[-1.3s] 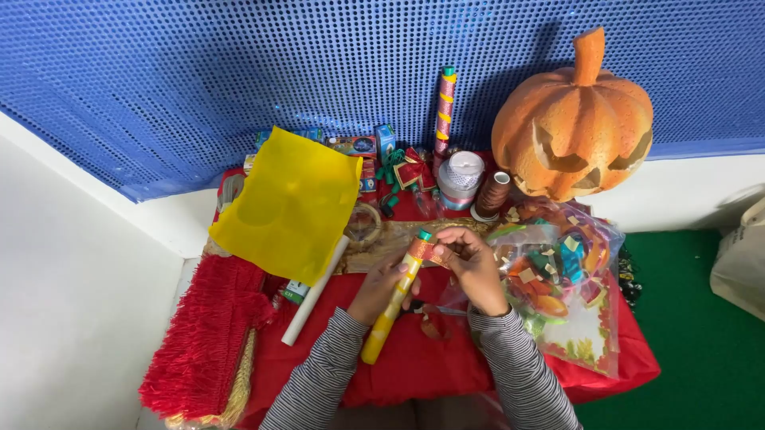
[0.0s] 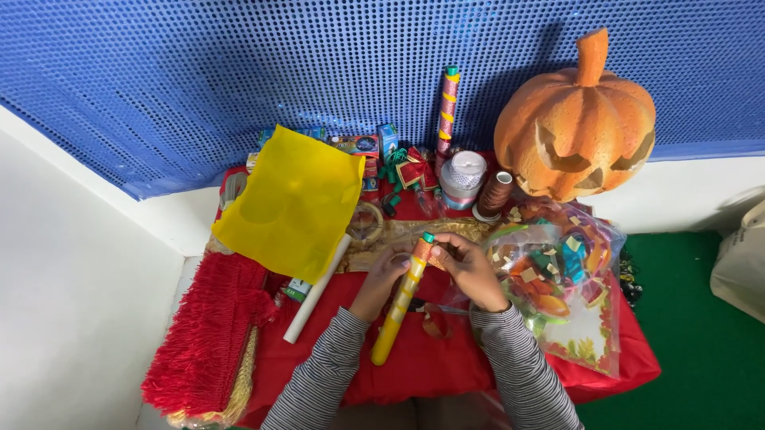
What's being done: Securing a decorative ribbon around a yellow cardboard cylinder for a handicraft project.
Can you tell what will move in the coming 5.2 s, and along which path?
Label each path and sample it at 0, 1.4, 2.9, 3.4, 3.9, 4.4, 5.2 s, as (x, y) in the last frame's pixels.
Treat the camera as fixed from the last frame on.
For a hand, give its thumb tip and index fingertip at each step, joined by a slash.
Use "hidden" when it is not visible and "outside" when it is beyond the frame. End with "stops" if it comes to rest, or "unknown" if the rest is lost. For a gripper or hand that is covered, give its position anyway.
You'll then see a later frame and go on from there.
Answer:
left hand: (408, 261)/(411, 247) (408, 258)/(415, 250) (403, 256)/(400, 230) (402, 255)/(413, 239) (421, 267)/(416, 251) stops

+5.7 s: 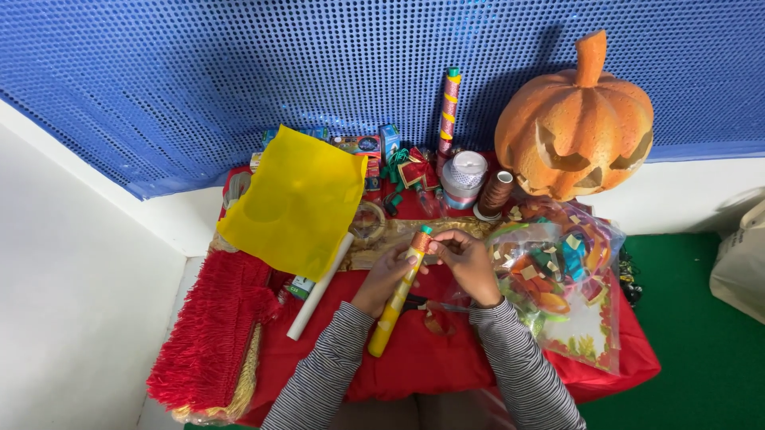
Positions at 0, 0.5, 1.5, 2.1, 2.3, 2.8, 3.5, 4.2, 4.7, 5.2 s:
yellow decorated cardboard cylinder: (400, 293) (399, 294) (399, 291) (399, 292) (398, 293) (404, 298) (409, 294) (405, 264) (375, 252) (369, 258)
copper glitter ribbon piece: (422, 242) (420, 244) (420, 241) (420, 241) (420, 243) (421, 243) (424, 243) (393, 209) (351, 205) (360, 206)
left hand: (417, 257)/(415, 245) (417, 254)/(420, 253) (413, 252)/(415, 255) (413, 253)/(416, 257) (411, 254)/(415, 258) (411, 253)/(419, 264) (412, 251)/(424, 260) (405, 251)/(410, 245) (368, 237)/(381, 228) (364, 233)/(380, 224)
right hand: (431, 244)/(434, 240) (430, 246)/(432, 242) (432, 243)/(438, 229) (429, 246)/(435, 230) (426, 247)/(433, 229) (425, 242)/(419, 248) (425, 244)/(423, 252) (449, 232)/(442, 212) (424, 260)/(417, 246) (432, 305)/(428, 301)

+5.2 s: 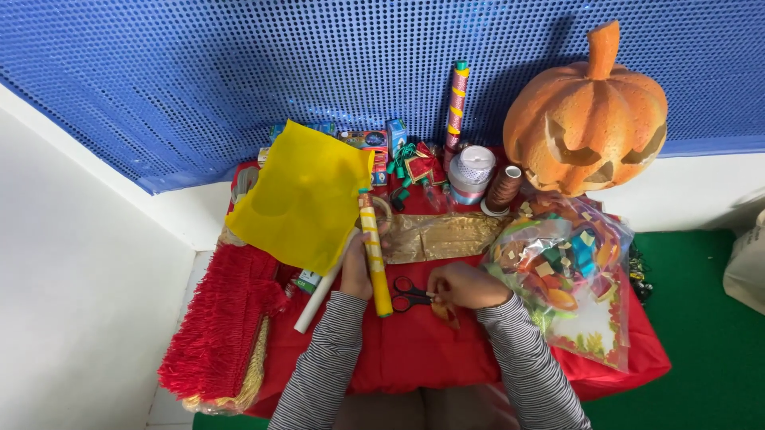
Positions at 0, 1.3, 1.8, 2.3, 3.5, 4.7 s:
yellow decorated cardboard cylinder: (374, 253) (388, 261) (393, 262) (393, 263) (372, 252) (368, 252)
copper glitter ribbon piece: (365, 201) (390, 206) (397, 208) (397, 208) (357, 200) (353, 199)
copper glitter ribbon piece: (442, 311) (415, 244) (418, 248) (417, 248) (433, 262) (451, 241)
left hand: (369, 228)/(385, 219) (411, 241)/(404, 250) (416, 248)/(409, 253) (416, 250)/(410, 254) (385, 229)/(385, 236) (356, 221)/(374, 220)
right hand: (436, 301)/(433, 296) (439, 246)/(430, 230) (422, 250)/(423, 244) (425, 253)/(425, 253) (420, 268)/(413, 246) (435, 236)/(442, 237)

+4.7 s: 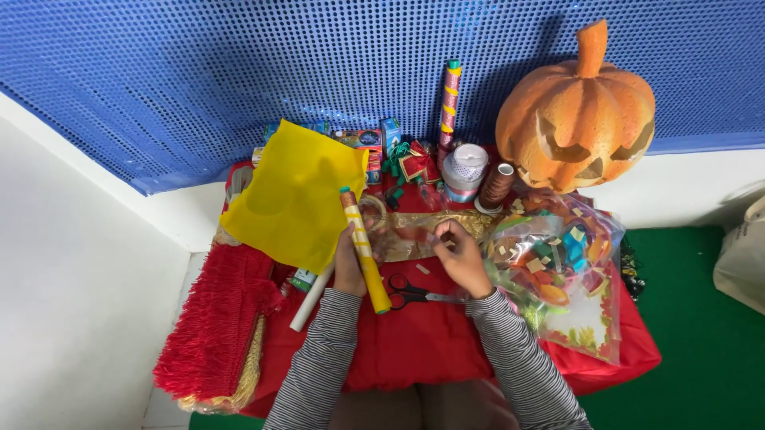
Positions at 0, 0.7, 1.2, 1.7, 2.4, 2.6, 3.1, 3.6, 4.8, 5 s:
yellow decorated cardboard cylinder: (363, 251) (373, 248) (381, 244) (383, 246) (389, 246) (386, 246) (385, 241) (387, 243) stops
copper glitter ribbon piece: (348, 198) (369, 194) (375, 193) (382, 196) (395, 196) (391, 195) (378, 189) (381, 193) stops
copper glitter ribbon piece: (446, 239) (436, 245) (432, 248) (423, 252) (421, 250) (423, 251) (412, 254) (408, 259) (414, 252) (415, 252)
left hand: (351, 220)/(370, 219) (371, 239)/(374, 229) (387, 234)/(386, 222) (384, 233)/(393, 219) (391, 239)/(388, 224) (386, 245)/(385, 229) (390, 242)/(379, 217) (397, 244)/(390, 220) (396, 244)/(393, 226) (394, 244)/(395, 228)
right hand: (430, 234)/(437, 235) (422, 246)/(427, 245) (418, 253)/(420, 248) (421, 245)/(420, 237) (422, 239)/(412, 240) (425, 236)/(415, 236) (412, 254)/(402, 230) (404, 262)/(397, 230) (417, 248)/(412, 221) (417, 248)/(414, 220)

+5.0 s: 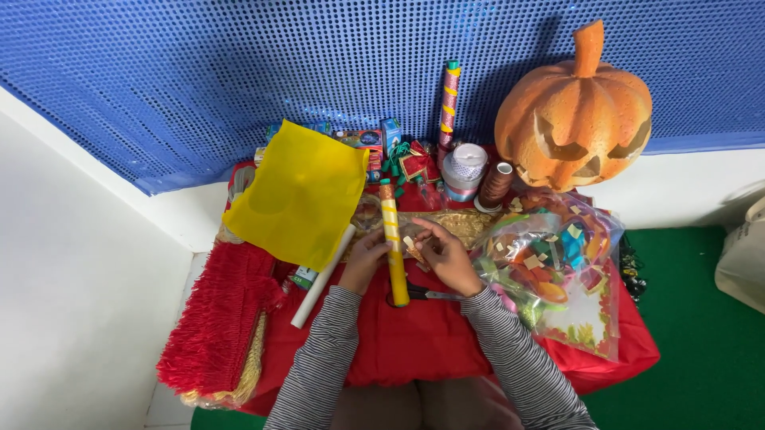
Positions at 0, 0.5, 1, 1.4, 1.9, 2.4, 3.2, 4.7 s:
yellow decorated cardboard cylinder: (393, 242) (381, 244) (383, 242) (382, 236) (379, 235) (373, 228) stops
copper glitter ribbon piece: (386, 191) (381, 194) (380, 191) (370, 188) (366, 188) (333, 214) (325, 225) (331, 197)
copper glitter ribbon piece: (415, 250) (416, 250) (416, 250) (415, 250) (416, 251) (425, 243) (428, 237) (431, 236)
left hand: (395, 242)/(396, 227) (372, 237)/(394, 224) (377, 245)/(394, 221) (388, 238)/(386, 217) (387, 233)/(382, 215) (385, 232)/(379, 219) (379, 227)/(370, 224) (370, 223)/(366, 220)
right hand: (418, 246)/(414, 219) (419, 245)/(414, 219) (419, 244)/(414, 220) (419, 245)/(414, 221) (418, 245)/(414, 221) (431, 233)/(429, 211) (435, 231)/(437, 211) (439, 227)/(441, 209)

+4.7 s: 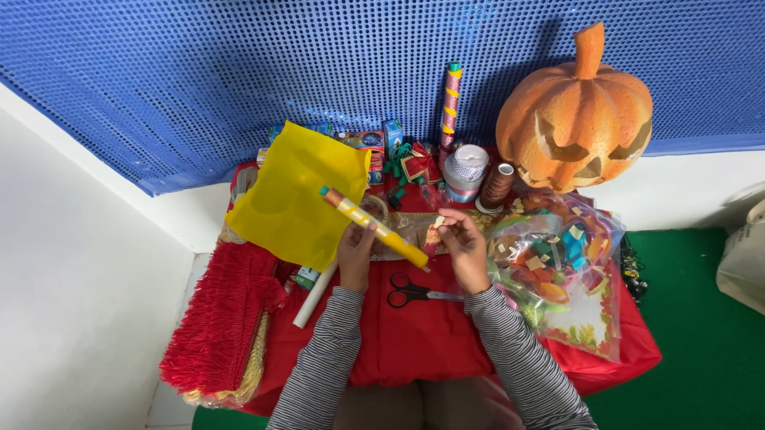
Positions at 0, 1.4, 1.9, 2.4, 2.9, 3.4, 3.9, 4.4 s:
copper glitter ribbon piece: (333, 197) (327, 215) (329, 219) (329, 220) (331, 219) (333, 217) (331, 213) (325, 224)
right hand: (442, 228)/(443, 209) (439, 225)/(446, 208) (438, 225)/(444, 209) (439, 225)/(442, 209) (441, 224)/(448, 205) (441, 224)/(447, 207) (436, 225)/(436, 220) (424, 232)/(424, 219)

